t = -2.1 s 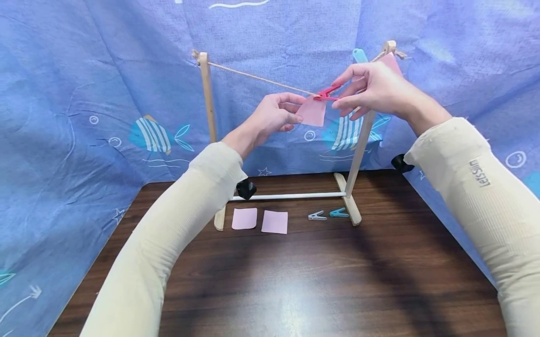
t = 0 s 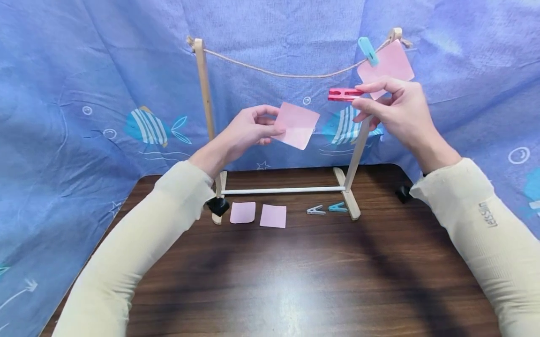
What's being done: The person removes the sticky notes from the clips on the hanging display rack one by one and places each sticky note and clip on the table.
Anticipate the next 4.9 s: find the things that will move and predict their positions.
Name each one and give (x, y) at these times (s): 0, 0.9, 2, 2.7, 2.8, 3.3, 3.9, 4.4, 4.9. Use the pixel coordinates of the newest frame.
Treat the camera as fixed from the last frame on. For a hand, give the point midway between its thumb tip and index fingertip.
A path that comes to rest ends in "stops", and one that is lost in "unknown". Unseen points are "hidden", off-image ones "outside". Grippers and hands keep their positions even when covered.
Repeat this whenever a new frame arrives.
pink sticky note: (295, 125) (253, 218) (234, 238) (235, 240) (235, 240) (235, 243) stops
red clothespin: (344, 95) (331, 196) (339, 223) stops
left hand: (284, 123) (247, 211) (227, 238) (229, 242) (229, 242) (227, 242) (228, 226) (247, 186) (262, 137)
right hand: (357, 97) (338, 198) (347, 228) (345, 229) (345, 229) (346, 228) (355, 207) (356, 169) (356, 113)

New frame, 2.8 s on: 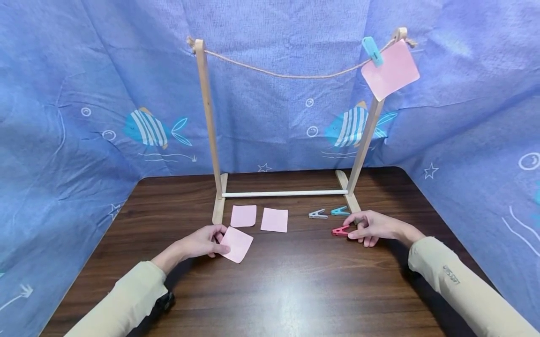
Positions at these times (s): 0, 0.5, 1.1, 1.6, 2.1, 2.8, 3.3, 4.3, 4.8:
pink sticky note: (391, 70) (391, 70) (391, 70) (391, 70) (391, 70) (391, 70) (391, 70) (369, 79) (375, 79)
left hand: (229, 246) (228, 246) (228, 231) (248, 190) (264, 140) (277, 110) (281, 109) (322, 90) (358, 84)
right hand: (348, 233) (349, 232) (358, 211) (360, 173) (361, 116) (377, 41) (367, 50) (372, 34) (388, 39)

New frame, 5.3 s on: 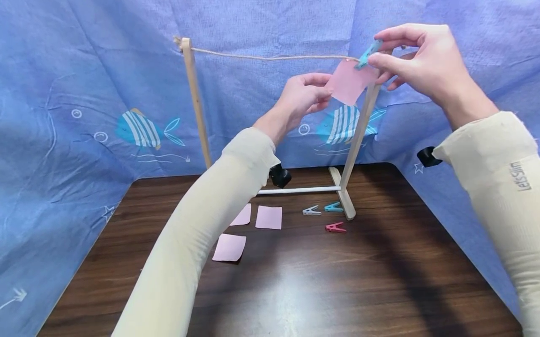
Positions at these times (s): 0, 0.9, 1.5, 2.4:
pink sticky note: (349, 82) (339, 82) (337, 82) (341, 85)
right hand: (376, 48) (376, 64) (377, 63) (385, 61)

